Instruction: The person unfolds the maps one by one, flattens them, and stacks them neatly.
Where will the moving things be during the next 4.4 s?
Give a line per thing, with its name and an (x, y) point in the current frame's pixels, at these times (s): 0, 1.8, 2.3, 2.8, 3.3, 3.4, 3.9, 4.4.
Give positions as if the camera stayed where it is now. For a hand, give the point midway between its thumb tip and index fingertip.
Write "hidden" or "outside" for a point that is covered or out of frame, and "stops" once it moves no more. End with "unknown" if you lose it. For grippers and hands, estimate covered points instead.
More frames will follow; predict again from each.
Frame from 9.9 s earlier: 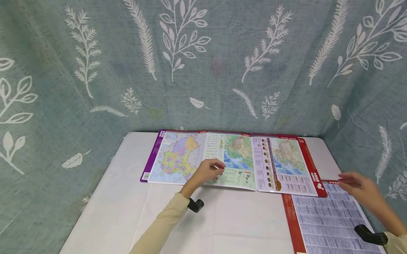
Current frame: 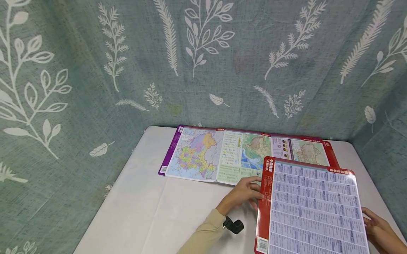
red-edged folding history chart map: (310, 210) (300, 201) (297, 199) (295, 197) (291, 197) (290, 197) (286, 196) (284, 192)
left hand: (258, 190) (247, 180) (244, 178) (241, 176) (237, 174) (236, 174) (231, 172) (224, 169)

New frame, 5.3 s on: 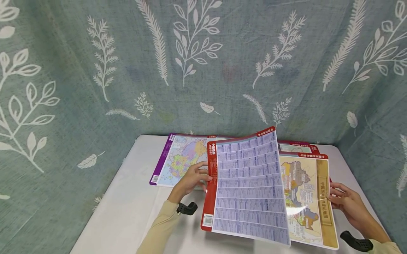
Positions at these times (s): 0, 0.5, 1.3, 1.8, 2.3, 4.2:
red-edged folding history chart map: (268, 190) (267, 186) (264, 185) (260, 181) (255, 176) (242, 165)
left hand: (205, 171) (203, 168) (198, 165) (194, 164) (187, 163) (164, 155)

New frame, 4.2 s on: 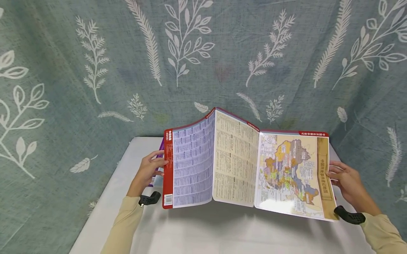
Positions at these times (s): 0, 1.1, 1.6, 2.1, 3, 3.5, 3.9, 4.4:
red-edged folding history chart map: (237, 163) (233, 158) (234, 157) (233, 155) (233, 157) (234, 161) stops
left hand: (159, 156) (149, 150) (149, 149) (147, 146) (145, 141) (147, 143) (148, 149) (148, 156)

